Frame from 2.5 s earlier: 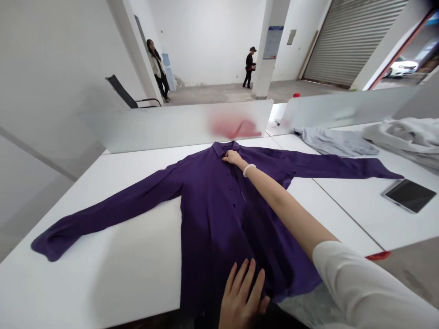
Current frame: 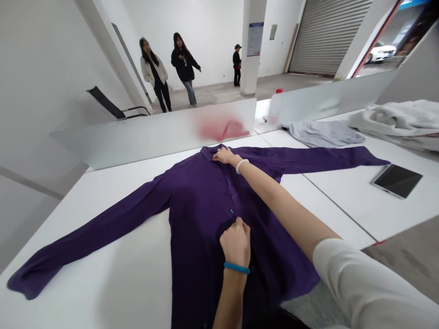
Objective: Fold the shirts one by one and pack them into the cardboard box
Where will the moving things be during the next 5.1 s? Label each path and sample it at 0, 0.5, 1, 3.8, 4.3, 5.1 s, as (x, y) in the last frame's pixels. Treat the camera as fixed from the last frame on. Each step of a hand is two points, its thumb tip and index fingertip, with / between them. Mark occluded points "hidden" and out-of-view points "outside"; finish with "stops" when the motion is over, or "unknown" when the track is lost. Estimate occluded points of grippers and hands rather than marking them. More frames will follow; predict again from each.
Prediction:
purple button-up shirt: (231, 210) (230, 210) (230, 209) (231, 216) (228, 218) (223, 200)
left hand: (241, 223)/(242, 226) (242, 220)/(238, 212) (241, 218)/(240, 219) unknown

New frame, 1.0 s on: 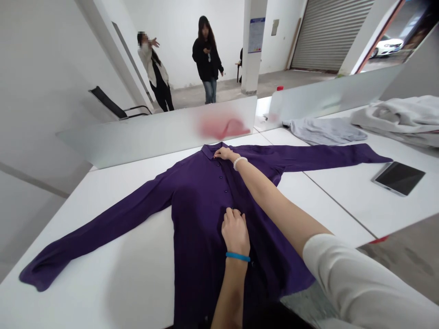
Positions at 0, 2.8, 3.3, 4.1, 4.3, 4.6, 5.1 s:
purple button-up shirt: (230, 207) (231, 214) (229, 215) (224, 198) stops

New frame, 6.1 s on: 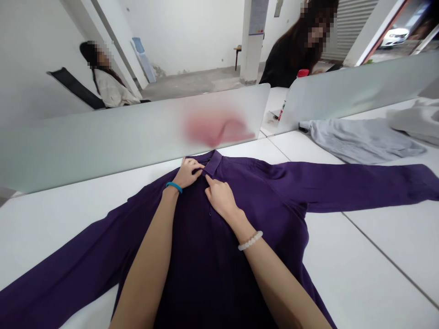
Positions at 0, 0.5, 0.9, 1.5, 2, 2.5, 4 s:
purple button-up shirt: (211, 251) (210, 251) (210, 255) (207, 253) (237, 306) (236, 324) (226, 281)
left hand: (202, 171)/(205, 170) (205, 172)/(204, 168) (204, 172)/(204, 168) (213, 179)/(213, 164) outside outside/(250, 307) (269, 231)/(254, 205)
right hand: (209, 187)/(206, 176) (208, 188)/(203, 179) (205, 187)/(199, 187) (202, 188)/(201, 179) (277, 250)/(264, 224) outside outside

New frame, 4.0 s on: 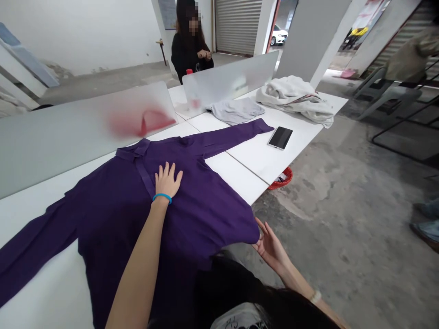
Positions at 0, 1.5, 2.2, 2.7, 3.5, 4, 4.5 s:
purple button-up shirt: (154, 201) (166, 209) (166, 207) (168, 210) (176, 207) (172, 210) (169, 212)
left hand: (181, 172)/(174, 164) (193, 224)/(183, 208) (193, 225)/(178, 208) (182, 230)/(176, 213) outside outside unknown
right hand: (262, 224)/(253, 218) (213, 102)/(210, 92) (157, 175)/(156, 167) (109, 205)/(105, 193) (111, 211)/(109, 201) stops

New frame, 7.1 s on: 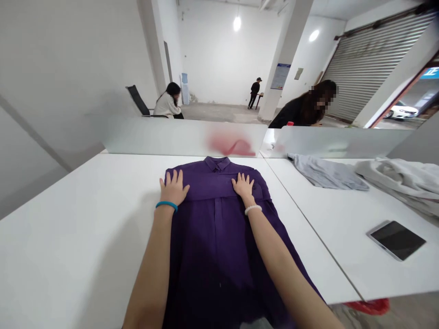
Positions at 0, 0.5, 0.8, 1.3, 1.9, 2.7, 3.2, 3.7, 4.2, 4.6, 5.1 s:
purple button-up shirt: (217, 218) (219, 229) (217, 227) (218, 237) (218, 226) (219, 229) (220, 228) (221, 232) (220, 232) (220, 227) (218, 226)
left hand: (188, 186)/(181, 173) outside outside outside outside/(131, 323) outside outside outside (229, 324)/outside (223, 318)/outside (239, 316)/(234, 278)
right hand: (234, 178)/(239, 173) (314, 238)/(303, 237) outside/(327, 322) (346, 317)/(348, 325) outside outside outside outside outside outside outside

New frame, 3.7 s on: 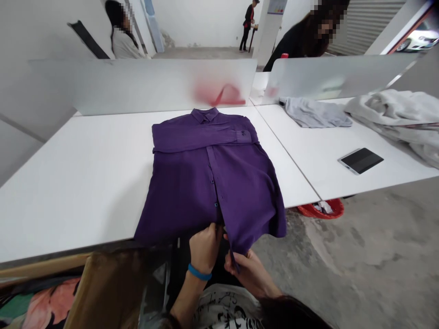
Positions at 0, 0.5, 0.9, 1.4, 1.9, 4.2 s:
purple button-up shirt: (212, 171) (210, 170) (211, 168) (210, 169) (209, 169) (208, 153)
left hand: (217, 228)/(216, 234) (221, 221)/(225, 231) (216, 219)/(213, 233) (229, 218)/(224, 198) (227, 220)/(225, 200) unknown
right hand: (231, 253)/(228, 249) (227, 255)/(228, 243) (243, 238)/(244, 235) (294, 222)/(289, 226) (293, 222)/(291, 223) (254, 125)/(246, 126)

